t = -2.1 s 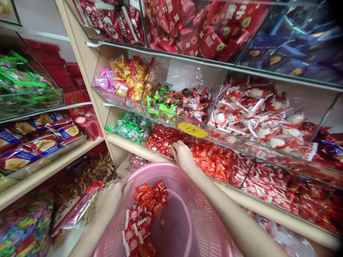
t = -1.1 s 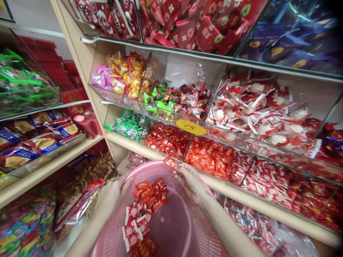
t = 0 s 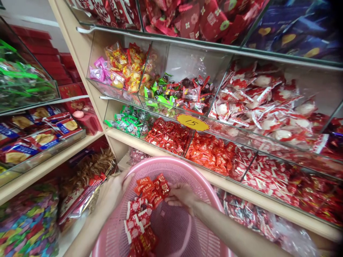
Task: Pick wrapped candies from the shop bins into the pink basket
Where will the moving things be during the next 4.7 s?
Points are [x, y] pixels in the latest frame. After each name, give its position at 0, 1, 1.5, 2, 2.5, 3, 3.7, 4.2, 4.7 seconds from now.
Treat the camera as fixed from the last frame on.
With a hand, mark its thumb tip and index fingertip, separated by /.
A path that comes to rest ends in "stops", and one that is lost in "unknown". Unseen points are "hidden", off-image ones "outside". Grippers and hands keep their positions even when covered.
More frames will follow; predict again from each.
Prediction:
red wrapped candy: hidden hidden hidden hidden hidden hidden hidden [160, 135] [166, 170]
right hand: [165, 192]/[170, 190] [163, 189]/[166, 190] [164, 186]/[166, 190] [172, 161]/[173, 167] [177, 145]/[174, 147] [168, 150]/[167, 145] [159, 142]/[160, 141] [158, 139]/[159, 136] [165, 176]/[168, 169]

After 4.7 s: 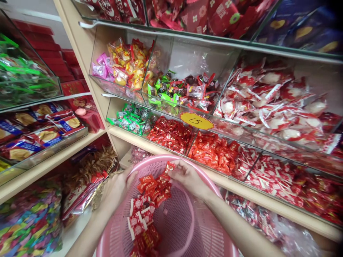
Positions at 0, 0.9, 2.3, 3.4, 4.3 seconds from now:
red wrapped candy: [169, 168] [174, 183] [172, 188] hidden hidden
right hand: [169, 174]/[171, 168] [177, 190]/[174, 180] [175, 138]/[169, 137] [167, 179]/[165, 166] unknown

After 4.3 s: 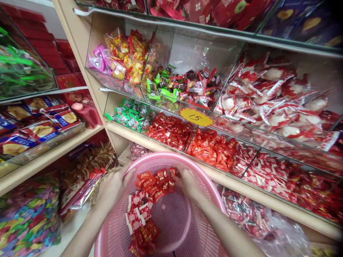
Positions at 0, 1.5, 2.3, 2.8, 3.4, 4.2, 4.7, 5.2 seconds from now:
red wrapped candy: hidden hidden [166, 149] [168, 154] [172, 158] [170, 169] [170, 173] hidden

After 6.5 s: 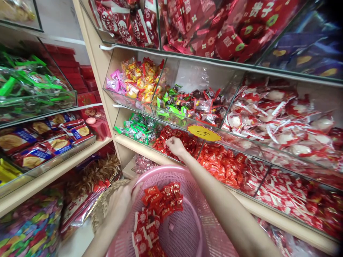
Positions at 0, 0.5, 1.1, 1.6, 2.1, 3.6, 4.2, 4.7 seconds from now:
pink plastic basket: [171, 220] [174, 224] [173, 225] [172, 225] [173, 225] [172, 226] [173, 228] [173, 231]
red wrapped candy: [168, 143] [176, 168] [181, 172] [181, 172] [180, 173] [180, 175] [176, 181] [173, 188]
right hand: [165, 142]/[167, 145] [185, 165]/[186, 167] [187, 169]/[185, 168] [187, 169]/[186, 169] [186, 173]/[184, 170] [179, 180]/[179, 170] [177, 182]/[174, 175] [175, 182]/[168, 176]

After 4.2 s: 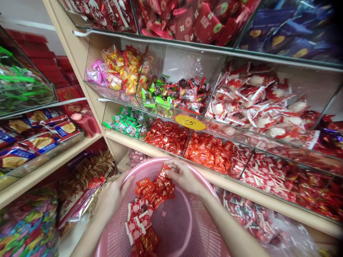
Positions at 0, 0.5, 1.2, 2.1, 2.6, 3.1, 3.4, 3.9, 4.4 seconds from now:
pink plastic basket: [163, 214] [164, 216] [163, 212] [163, 218] [162, 223] [155, 226] [157, 226] [159, 223] [159, 214]
red wrapped candy: [165, 171] [164, 178] [162, 175] hidden hidden hidden hidden hidden hidden
left hand: [131, 178]/[130, 171] [131, 178]/[131, 171] [130, 179]/[129, 172] [125, 182]/[125, 175] [107, 208]/[107, 195] [127, 173]/[130, 164] [125, 177]/[128, 170] [123, 177]/[127, 171] [121, 180]/[123, 172]
right hand: [166, 172]/[164, 166] [165, 173]/[159, 167] [163, 175]/[159, 172] [202, 190]/[201, 176] [204, 194]/[199, 176] [189, 181]/[178, 167] [146, 209]/[144, 209] [140, 212]/[141, 202] [135, 197]/[140, 187]

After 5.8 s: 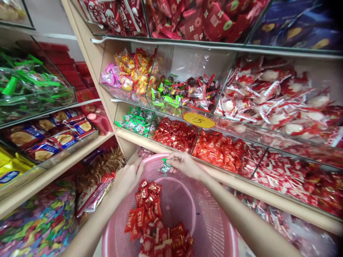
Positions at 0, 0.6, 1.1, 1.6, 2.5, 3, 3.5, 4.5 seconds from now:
pink plastic basket: [169, 211] [172, 212] [171, 210] [170, 209] [164, 199] [164, 200] [170, 204] [168, 207]
green and white wrapped candy: [165, 167] [168, 174] [167, 176] [164, 179] stops
green and white wrapped candy: hidden hidden hidden hidden hidden [135, 121] [166, 154] [169, 158]
left hand: [144, 164]/[143, 160] [164, 153]/[160, 157] [164, 152]/[159, 158] [161, 155]/[160, 155] [160, 152]/[158, 157] [159, 153]/[158, 158] [159, 153]/[157, 158] [161, 151]/[157, 159]
right hand: [166, 162]/[166, 163] [170, 169]/[164, 170] [169, 171]/[165, 173] [165, 170]/[162, 174] [138, 128]/[135, 131] [138, 126]/[133, 118] [163, 160]/[165, 147] [168, 165]/[171, 152]

